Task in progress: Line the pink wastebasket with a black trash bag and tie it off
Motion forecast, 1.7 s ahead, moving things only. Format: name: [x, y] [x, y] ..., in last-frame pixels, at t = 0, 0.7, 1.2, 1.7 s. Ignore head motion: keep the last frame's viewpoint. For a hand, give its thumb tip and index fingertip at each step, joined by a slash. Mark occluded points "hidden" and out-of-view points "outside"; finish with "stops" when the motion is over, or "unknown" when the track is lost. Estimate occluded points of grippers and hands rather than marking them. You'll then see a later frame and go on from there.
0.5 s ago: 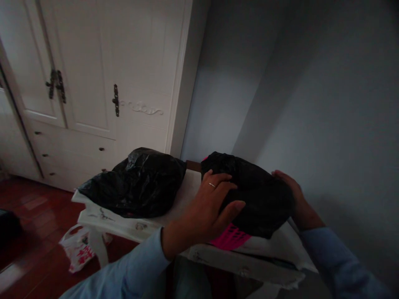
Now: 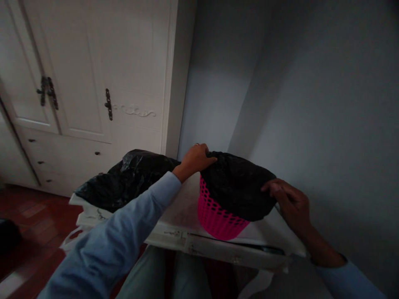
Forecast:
pink plastic wastebasket: [226, 213] [223, 221] [222, 221] hidden
black trash bag: [238, 183] [232, 186] [227, 195] [212, 189]
left hand: [214, 156]/[209, 153] [189, 177]/[188, 173] [203, 218]/[192, 195] [185, 213]/[176, 193]
right hand: [272, 185]/[268, 195] [281, 189]/[273, 183] [251, 210]/[254, 200] [239, 224]/[248, 211]

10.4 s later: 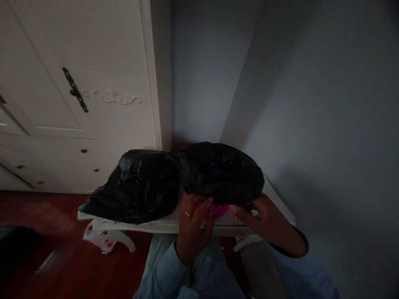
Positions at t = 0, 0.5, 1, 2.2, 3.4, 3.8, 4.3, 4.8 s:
pink plastic wastebasket: [218, 209] [218, 209] [218, 209] [218, 209] [218, 209] [232, 197] [225, 200] [229, 206]
black trash bag: [221, 173] [221, 174] [222, 181] [219, 174] [219, 172] [221, 167] [219, 162] [220, 173]
left hand: [208, 211]/[211, 199] [194, 201]/[198, 190] [199, 206]/[200, 196] [194, 174]/[200, 163] [191, 161]/[189, 146] [233, 202]/[235, 186] [229, 205]/[226, 185] [230, 199]/[231, 175]
right hand: [231, 206]/[236, 215] [244, 208]/[250, 208] [254, 200]/[255, 191] [256, 181]/[247, 182] [245, 167]/[243, 167] [253, 159]/[249, 158] [234, 185]/[225, 183] [266, 177]/[261, 173]

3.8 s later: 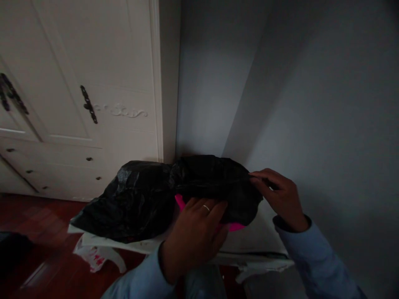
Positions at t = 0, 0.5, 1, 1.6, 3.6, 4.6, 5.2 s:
pink plastic wastebasket: [227, 224] [220, 225] [222, 235] [224, 233] [215, 236] [220, 214] [216, 224]
black trash bag: [219, 184] [216, 181] [218, 192] [225, 198] [228, 196] [222, 190] [224, 191]
left hand: [228, 230]/[231, 211] [225, 232]/[222, 207] [225, 227]/[226, 198] [209, 214]/[201, 222] [210, 215]/[204, 222] [216, 208]/[211, 217] [182, 171]/[176, 163]
right hand: [251, 180]/[247, 179] [226, 213]/[217, 209] [265, 202]/[259, 199] [260, 216]/[257, 200] [242, 160]/[240, 165] [263, 232]/[245, 217] [273, 197]/[266, 188]

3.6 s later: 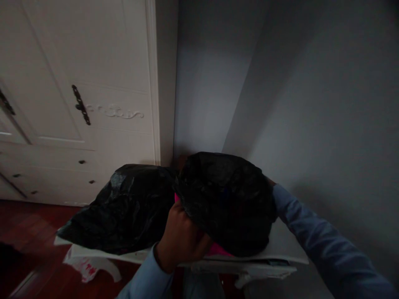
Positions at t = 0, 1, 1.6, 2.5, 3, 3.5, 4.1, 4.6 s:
pink plastic wastebasket: [216, 248] [221, 222] [217, 232] stops
black trash bag: [228, 201] [222, 197] [225, 198] [227, 184] [229, 188] [213, 182] [227, 184] [229, 191]
left hand: [211, 226]/[203, 233] [216, 217]/[211, 227] [179, 176]/[173, 168] [135, 170]/[137, 167] [147, 187]/[133, 167] [137, 179]/[119, 169] [191, 154]/[186, 147] [174, 150]/[176, 157]
right hand: [242, 164]/[240, 168] [270, 247]/[250, 230] [276, 203]/[267, 193] unknown

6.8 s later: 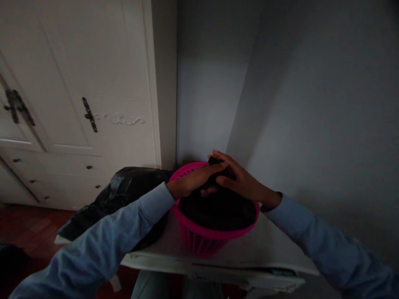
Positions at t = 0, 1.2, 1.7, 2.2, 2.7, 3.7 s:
black trash bag: [217, 204] [215, 200] [214, 204] [215, 205] [209, 197] [208, 206]
left hand: [228, 162]/[217, 183] [214, 180]/[218, 181] [210, 179]/[223, 176] [211, 176]/[220, 168] [190, 178]/[194, 164] [205, 175]/[206, 182]
right hand: [217, 178]/[211, 154] [236, 162]/[231, 152] [210, 188]/[208, 170] [216, 176]/[208, 170] [233, 168]/[232, 163] [209, 195]/[205, 161]

